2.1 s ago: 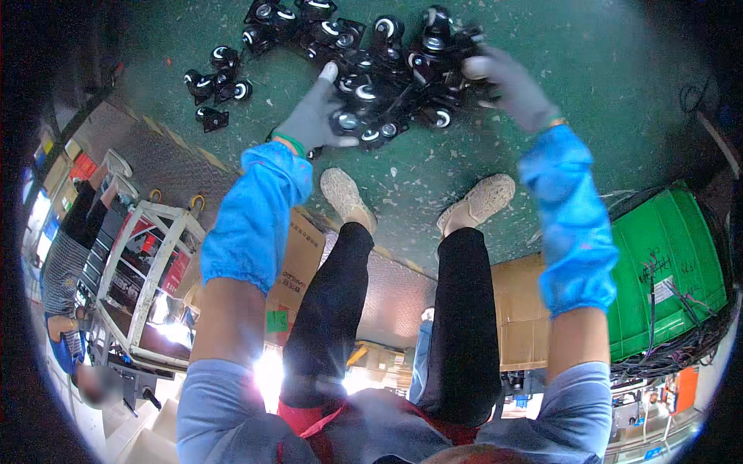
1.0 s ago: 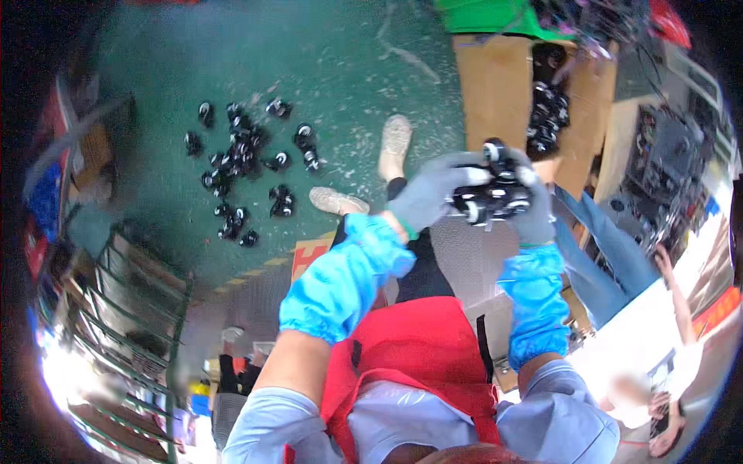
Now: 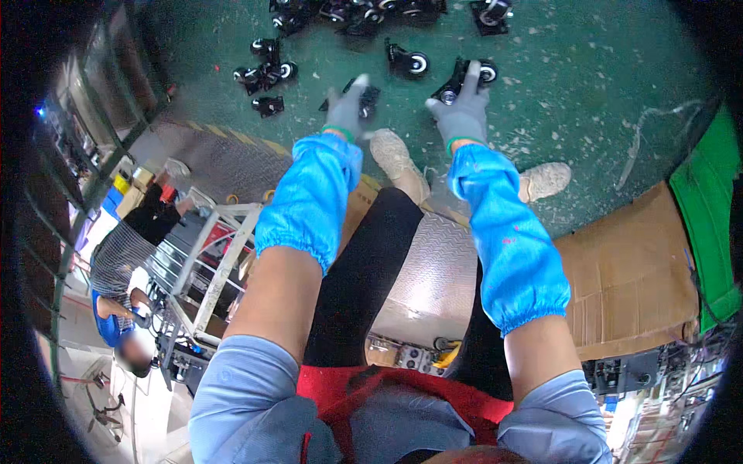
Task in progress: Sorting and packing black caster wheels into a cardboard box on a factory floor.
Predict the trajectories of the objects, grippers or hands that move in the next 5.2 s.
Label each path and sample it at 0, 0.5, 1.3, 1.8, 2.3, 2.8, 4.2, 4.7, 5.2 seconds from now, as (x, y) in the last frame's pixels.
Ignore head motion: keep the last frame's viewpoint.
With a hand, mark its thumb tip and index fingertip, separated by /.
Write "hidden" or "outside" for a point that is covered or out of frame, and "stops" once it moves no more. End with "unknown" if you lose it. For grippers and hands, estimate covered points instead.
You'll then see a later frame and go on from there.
bunch of black caster wheels: (474, 77) (517, 63) (478, 117) (633, 435) hidden hidden hidden hidden hidden
black caster wheel: (355, 101) (353, 111) (468, 134) hidden hidden hidden hidden hidden hidden
bunch of black caster wheels: hidden hidden hidden (537, 198) (537, 198) (469, 126) (628, 400) hidden hidden
bunch of black caster wheels: hidden hidden hidden hidden hidden hidden (543, 86) (543, 86) (483, 48)
black caster wheel: hidden hidden hidden hidden hidden hidden (449, 129) (449, 129) (365, 81)
left hand: (382, 106)/(357, 86) (374, 108)/(366, 106) (460, 115)/(463, 103) (606, 386)/(620, 371) (486, 162)/(471, 141) (298, 18)/(286, 23) (610, 372)/(614, 363) (532, 184)/(508, 159) (384, 91)/(367, 75)
right hand: (438, 106)/(481, 70) (514, 84)/(527, 52) (465, 117)/(470, 97) (606, 394)/(619, 378) (544, 240)/(546, 231) (465, 121)/(472, 125) (605, 386)/(616, 364) (620, 292)/(632, 275) (495, 47)/(521, 49)

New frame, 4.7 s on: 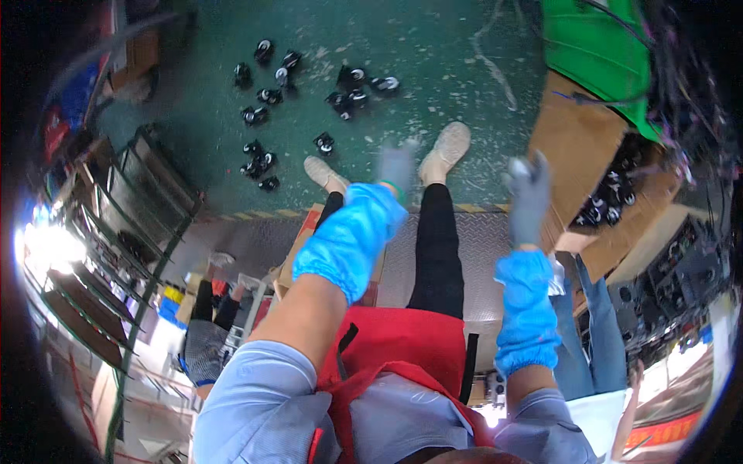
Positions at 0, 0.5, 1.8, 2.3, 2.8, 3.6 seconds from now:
bunch of black caster wheels: (358, 93) (346, 92) (606, 274) hidden hidden hidden
black caster wheel: (324, 144) (308, 144) hidden hidden hidden hidden
left hand: (417, 147)/(400, 143) (329, 145)/(317, 140) (591, 257)/(592, 251) (297, 209)/(296, 187) (473, 155)/(446, 177) (158, 236)/(165, 253)
right hand: (514, 168)/(533, 153) (362, 84)/(383, 71) (595, 277)/(604, 248) (452, 334)/(450, 332) (423, 337)/(426, 327) (415, 279)/(420, 273)

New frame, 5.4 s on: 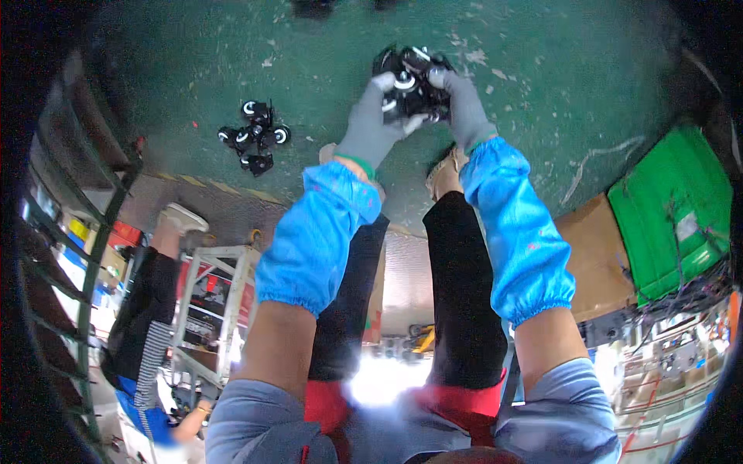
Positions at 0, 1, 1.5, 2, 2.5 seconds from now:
black caster wheel: outside outside outside (375, 11) (331, 27)
left hand: (417, 111)/(401, 80) (473, 260)/(460, 256) (260, 215)/(255, 206) (276, 171)/(241, 143) (262, 126)/(257, 125)
right hand: (431, 78)/(420, 73) (519, 323)/(515, 314) (432, 113)/(470, 62) (395, 9)/outside (361, 13)/(345, 3)

